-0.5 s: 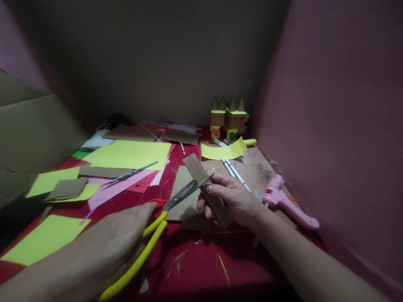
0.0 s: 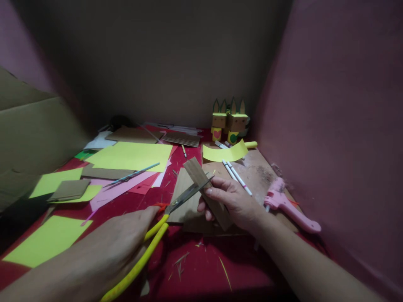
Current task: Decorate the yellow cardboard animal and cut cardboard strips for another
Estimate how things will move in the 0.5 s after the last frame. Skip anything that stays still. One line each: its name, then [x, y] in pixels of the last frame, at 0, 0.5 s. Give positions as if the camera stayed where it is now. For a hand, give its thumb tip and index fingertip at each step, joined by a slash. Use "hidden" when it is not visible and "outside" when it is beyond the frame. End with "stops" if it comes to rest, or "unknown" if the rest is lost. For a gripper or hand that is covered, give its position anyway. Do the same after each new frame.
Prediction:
brown cardboard strip: [208, 193] [221, 183]
right hand: [202, 189]/[202, 195] [220, 171]/[221, 167]

